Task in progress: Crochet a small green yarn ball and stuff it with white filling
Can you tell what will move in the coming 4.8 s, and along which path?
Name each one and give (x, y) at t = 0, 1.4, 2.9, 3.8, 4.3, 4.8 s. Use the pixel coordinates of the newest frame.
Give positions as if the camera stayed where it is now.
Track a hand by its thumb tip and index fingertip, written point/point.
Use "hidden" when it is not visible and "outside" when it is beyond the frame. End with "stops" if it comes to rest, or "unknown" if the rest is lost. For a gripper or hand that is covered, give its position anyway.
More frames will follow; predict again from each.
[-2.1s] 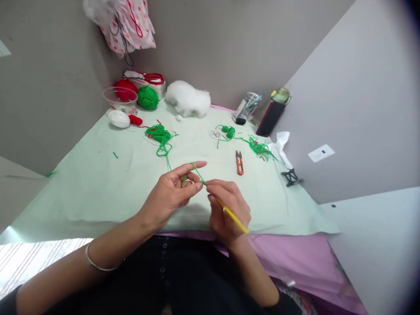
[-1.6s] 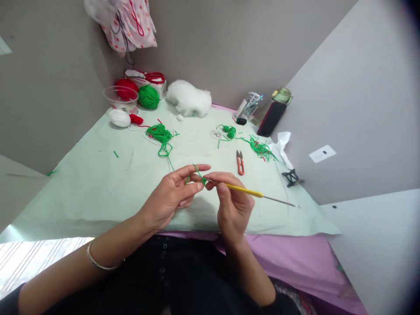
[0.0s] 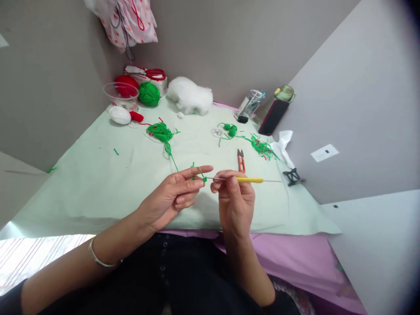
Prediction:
yellow-handled crochet hook: (244, 179) (250, 198) (236, 209) (244, 190) (223, 217) (239, 200)
loose tangle of green yarn: (160, 133) (160, 133) (160, 133) (164, 142) stops
right hand: (231, 176)/(223, 177) (220, 188)/(210, 184) (214, 190)/(205, 184) (225, 181)/(215, 180) (212, 191)/(204, 186) (218, 186)/(211, 181)

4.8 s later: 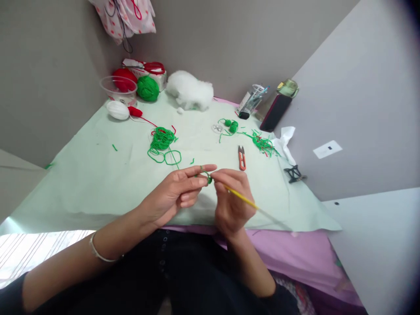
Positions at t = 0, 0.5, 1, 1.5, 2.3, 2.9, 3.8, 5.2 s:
yellow-handled crochet hook: (240, 196) (255, 178) (260, 187) (218, 210) (260, 180) (263, 184) (257, 185) (255, 180)
loose tangle of green yarn: (162, 140) (163, 142) (163, 143) (162, 142) (163, 145) (163, 145) (163, 149) (164, 153)
right hand: (218, 182)/(211, 177) (232, 177)/(220, 176) (230, 181)/(219, 178) (210, 184)/(204, 174) (240, 177)/(228, 178) (239, 179)/(227, 178) (231, 177)/(220, 177) (233, 175)/(223, 174)

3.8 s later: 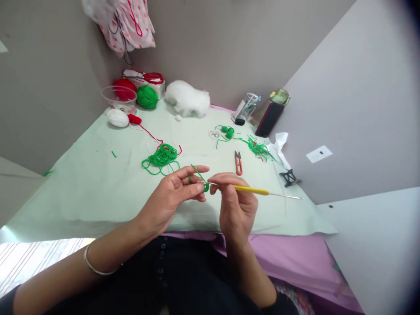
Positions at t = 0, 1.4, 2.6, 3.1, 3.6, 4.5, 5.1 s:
yellow-handled crochet hook: (249, 190) (248, 185) (215, 216) (244, 180) (249, 197) (251, 188) (249, 188)
loose tangle of green yarn: (162, 157) (162, 160) (164, 165) (165, 166) stops
left hand: (209, 182)/(209, 169) (203, 180)/(208, 170) (207, 182)/(210, 172) (206, 184)/(210, 173) (202, 181)/(206, 170) (203, 181)/(203, 180) (205, 183)/(205, 183)
right hand: (225, 183)/(215, 183) (228, 180)/(218, 180) (209, 191)/(202, 185) (227, 181)/(216, 181) (222, 188)/(212, 185) (230, 183)/(220, 184) (227, 183)/(216, 183)

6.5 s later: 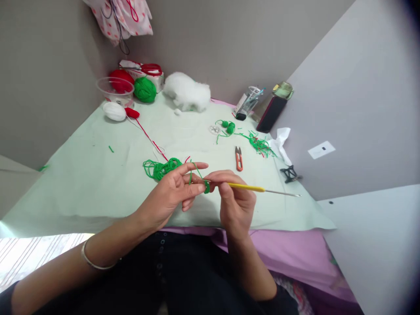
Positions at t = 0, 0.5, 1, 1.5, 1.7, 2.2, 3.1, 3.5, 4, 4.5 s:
yellow-handled crochet hook: (245, 187) (208, 221) (244, 194) (242, 186) (243, 184) (240, 179) (233, 181) (232, 185) (234, 186) (239, 185)
small green crochet piece: (207, 187) (204, 183) (207, 185) (205, 182) (204, 181) (203, 183) (209, 184) (206, 187) (209, 186) (211, 178)
loose tangle of green yarn: (163, 168) (163, 168) (163, 168) (163, 168) (163, 168) (163, 168) (163, 168) (163, 168) (155, 176) (155, 176)
left hand: (211, 185)/(210, 168) (206, 179)/(203, 170) (212, 182)/(209, 172) (208, 178)/(211, 168) (208, 177)/(208, 165) (206, 179)/(209, 164) (208, 180)/(211, 163) (206, 179)/(210, 165) (205, 176)/(208, 164) (207, 174)/(207, 161)
right hand: (223, 180)/(212, 181) (206, 193)/(194, 188) (214, 185)/(205, 180) (221, 179)/(213, 177) (221, 178)/(213, 177) (225, 176)/(217, 177) (210, 180)/(218, 178) (207, 184)/(215, 184) (210, 183)/(219, 184) (213, 176)/(222, 178)

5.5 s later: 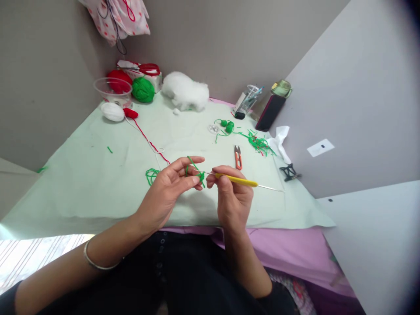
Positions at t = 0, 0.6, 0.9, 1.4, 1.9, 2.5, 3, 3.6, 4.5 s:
yellow-handled crochet hook: (239, 180) (241, 180) (248, 185) (249, 194) (234, 197) (250, 186) (242, 188) (239, 187) (245, 189)
loose tangle of green yarn: (153, 176) (153, 176) (153, 176) (153, 176) (153, 176) (156, 178) (160, 180) (183, 197) (186, 200)
left hand: (203, 175)/(205, 160) (205, 176)/(206, 161) (203, 174)/(204, 160) (202, 173)/(206, 163) (203, 174)/(208, 166) (205, 179)/(209, 163) (207, 178)/(209, 164) (207, 178)/(210, 165) (213, 180)/(214, 166)
right hand: (221, 174)/(214, 170) (220, 175)/(212, 173) (223, 181)/(214, 178) (220, 184)/(212, 179) (215, 184)/(207, 179) (225, 182)/(214, 179) (220, 180)/(211, 176) (220, 178)/(212, 176) (217, 182)/(209, 177)

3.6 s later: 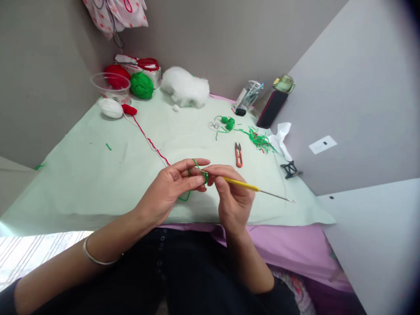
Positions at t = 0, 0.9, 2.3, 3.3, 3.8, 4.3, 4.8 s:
yellow-handled crochet hook: (240, 184) (247, 186) (247, 178) (255, 183) (247, 187) (252, 175) (212, 212)
left hand: (208, 175)/(210, 161) (213, 177)/(214, 162) (212, 178)/(214, 167) (207, 175)/(204, 174) (212, 179)/(210, 166) (210, 174)/(211, 164) (208, 175)/(209, 159)
right hand: (221, 175)/(212, 173) (218, 178)/(209, 173) (225, 173)/(216, 173) (231, 175)/(221, 174) (221, 178)/(212, 175) (232, 174)/(222, 176) (208, 185)/(198, 179)

